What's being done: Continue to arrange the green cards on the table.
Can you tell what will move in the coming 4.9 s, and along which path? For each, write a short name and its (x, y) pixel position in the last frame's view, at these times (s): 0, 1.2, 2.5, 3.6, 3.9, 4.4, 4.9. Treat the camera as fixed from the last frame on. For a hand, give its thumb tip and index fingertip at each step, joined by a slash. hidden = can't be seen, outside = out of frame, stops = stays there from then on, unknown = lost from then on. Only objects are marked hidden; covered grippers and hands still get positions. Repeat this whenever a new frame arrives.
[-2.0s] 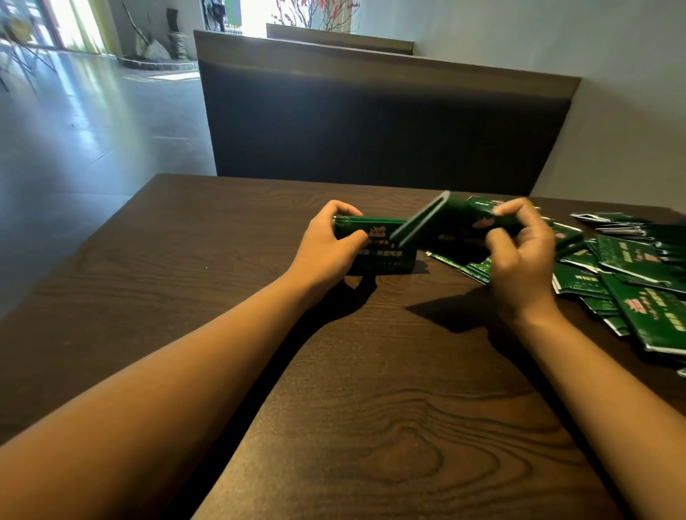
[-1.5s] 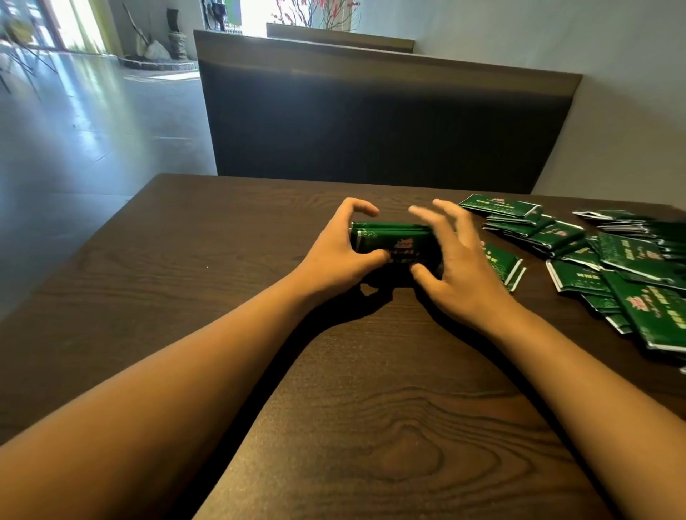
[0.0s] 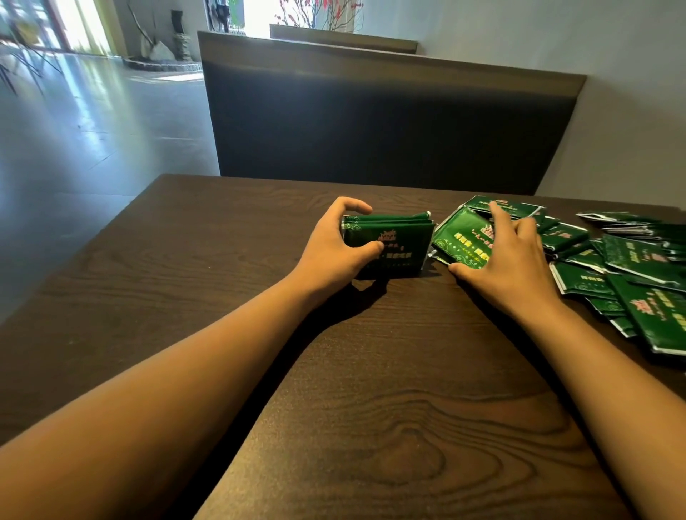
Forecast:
green card packet: (472, 240) (410, 259) hidden hidden hidden hidden hidden
green card packet: hidden hidden (468, 263) (478, 236) (492, 224) (425, 257) hidden
left hand: (379, 244)/(370, 211) (397, 232)/(381, 216) (381, 250)/(371, 218) (381, 249)/(371, 218) (385, 246)/(372, 218) (404, 261)/(385, 219) (400, 267)/(385, 219)
right hand: (449, 267)/(493, 204) (431, 257)/(434, 218) (445, 265)/(464, 244) (473, 231)/(491, 201) (501, 228)/(512, 199) (423, 255)/(423, 230) (416, 282)/(419, 210)

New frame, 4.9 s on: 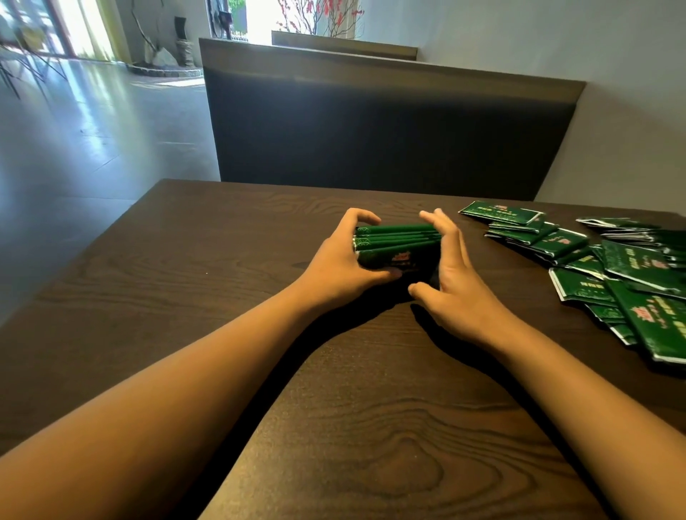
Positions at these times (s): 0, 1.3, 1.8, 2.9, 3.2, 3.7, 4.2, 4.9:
stack of green card packets: (397, 249) (380, 232) (357, 234) (365, 251) (364, 259) (388, 261) (380, 259) (372, 252)
green card packet: (502, 213) (502, 213) (439, 274) (441, 289) (438, 265) (400, 282) hidden hidden
green card packet: hidden hidden hidden (489, 278) (489, 278) (489, 278) (489, 278) (456, 264)
left hand: (396, 272)/(381, 223) (375, 248)/(360, 217) (353, 247)/(331, 219) (357, 260)/(340, 219) (351, 254)/(346, 226) (386, 279)/(369, 227) (385, 280)/(363, 211) (367, 267)/(350, 222)
right hand: (413, 287)/(415, 215) (467, 254)/(477, 233) (421, 271)/(449, 269) (446, 258)/(444, 253) (459, 245)/(454, 239) (403, 287)/(405, 216) (397, 299)/(386, 225) (430, 275)/(450, 239)

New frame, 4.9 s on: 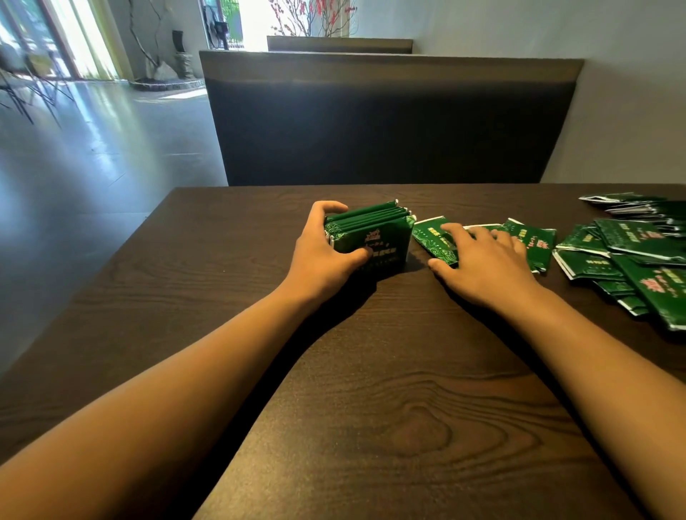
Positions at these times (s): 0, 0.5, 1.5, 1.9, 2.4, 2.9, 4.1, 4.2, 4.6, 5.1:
stack of green card packets: (370, 238) (371, 238) (367, 235) (372, 237) (385, 240) (392, 247) (390, 247) (390, 247) (387, 245) (379, 241)
green card packet: (447, 240) (444, 234) (462, 213) (409, 260) (407, 261) hidden hidden hidden hidden hidden
green card packet: (484, 253) (484, 253) (484, 253) (484, 253) (484, 253) (484, 253) (461, 246) (460, 249) (461, 242) (465, 235)
left hand: (366, 252)/(347, 211) (367, 252)/(349, 213) (365, 248)/(344, 209) (371, 253)/(354, 212) (394, 247)/(364, 209) (383, 263)/(364, 206) (382, 260)/(363, 210) (382, 260)/(363, 210) (381, 259)/(361, 211) (375, 254)/(351, 208)
right hand: (428, 257)/(447, 222) (428, 263)/(438, 196) (480, 207)/(475, 199) (418, 255)/(414, 234) (418, 253)/(417, 210) (401, 263)/(417, 193) (441, 261)/(451, 222) (432, 259)/(454, 218) (441, 261)/(462, 200) (477, 233)/(474, 208)

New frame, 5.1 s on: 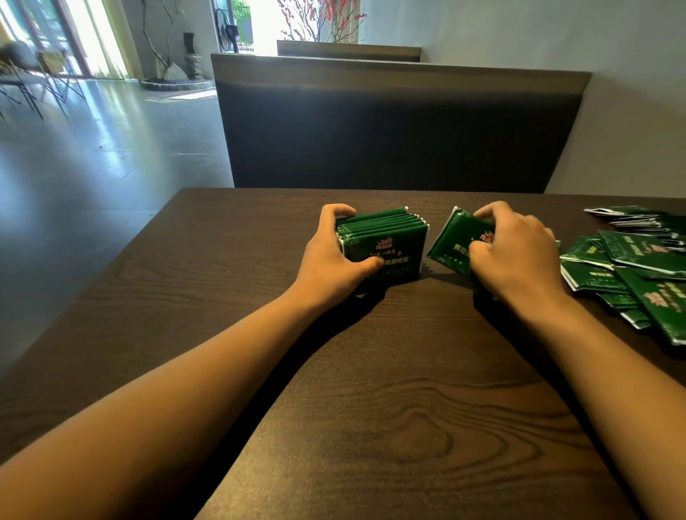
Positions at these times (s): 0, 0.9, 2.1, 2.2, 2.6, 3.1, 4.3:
stack of green card packets: (383, 247) (382, 242) (402, 256) (401, 254) (400, 255) (395, 252) (380, 245)
green card packet: (468, 244) (428, 260) (403, 268) hidden hidden hidden hidden
green card packet: (505, 255) (505, 255) (505, 255) (505, 255) (505, 255) (505, 255) (460, 242)
left hand: (378, 260)/(356, 213) (385, 260)/(359, 212) (395, 280)/(375, 215) (392, 275)/(372, 212) (394, 281)/(372, 210) (385, 273)/(366, 215) (376, 264)/(352, 211)
right hand: (480, 242)/(478, 216) (435, 257)/(425, 231) (401, 284)/(426, 197) (401, 282)/(426, 195) (405, 296)/(428, 202) (453, 219)/(442, 197) (448, 264)/(478, 194)

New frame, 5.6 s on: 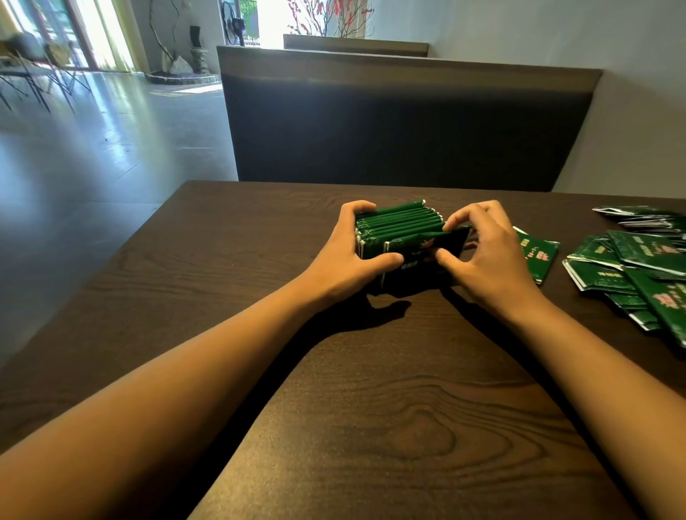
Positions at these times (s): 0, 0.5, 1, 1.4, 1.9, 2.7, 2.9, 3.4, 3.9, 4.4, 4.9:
stack of green card packets: (399, 240) (401, 244) (401, 243) (400, 244) (399, 242) (396, 238) (395, 238) (397, 237) (403, 243) (417, 263) (416, 261)
green card packet: (424, 261) (407, 260) hidden hidden hidden hidden hidden hidden hidden hidden hidden
green card packet: (537, 255) (537, 255) (511, 246) (464, 251) (468, 248) (475, 217) (489, 201) (435, 261) (411, 267) hidden hidden
left hand: (399, 259)/(376, 208) (389, 266)/(373, 211) (390, 266)/(372, 212) (391, 264)/(372, 212) (390, 265)/(372, 212) (387, 261)/(365, 210) (387, 260)/(366, 210) (389, 270)/(372, 212) (393, 275)/(374, 211) (401, 287)/(374, 200) (401, 289)/(367, 195)
right hand: (439, 251)/(446, 230) (453, 220)/(454, 215) (455, 268)/(462, 243) (448, 273)/(454, 252) (453, 282)/(479, 204) (489, 227)/(494, 217) (508, 210)/(506, 211) (452, 253)/(447, 234) (423, 240)/(444, 209) (459, 212)/(446, 193) (430, 299)/(447, 195)

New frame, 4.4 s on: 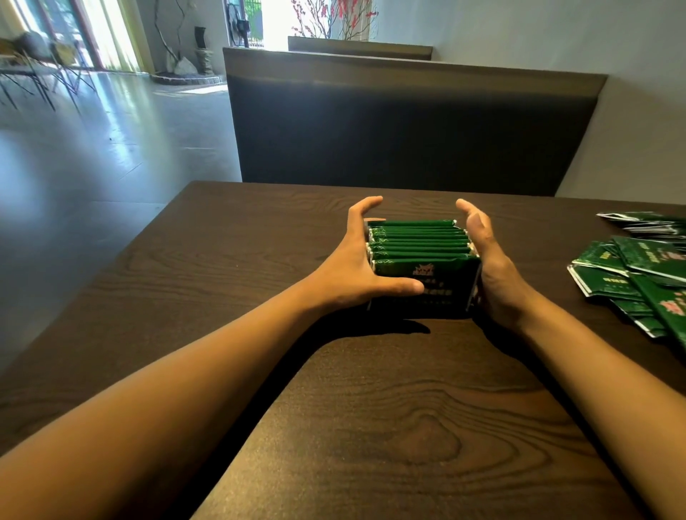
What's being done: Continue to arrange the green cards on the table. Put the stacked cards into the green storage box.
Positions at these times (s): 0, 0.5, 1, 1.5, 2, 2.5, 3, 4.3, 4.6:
stack of green card packets: (422, 266) (421, 264) (417, 257) (410, 293) outside outside outside outside hidden
left hand: (406, 290)/(380, 203) (406, 292)/(372, 197) (401, 282)/(380, 207) (389, 337)/(361, 262) outside outside outside outside outside
right hand: (466, 216)/(452, 196) (436, 303)/(453, 198) (427, 290)/(448, 209) (422, 336)/(432, 268) outside/(99, 494) outside outside outside outside

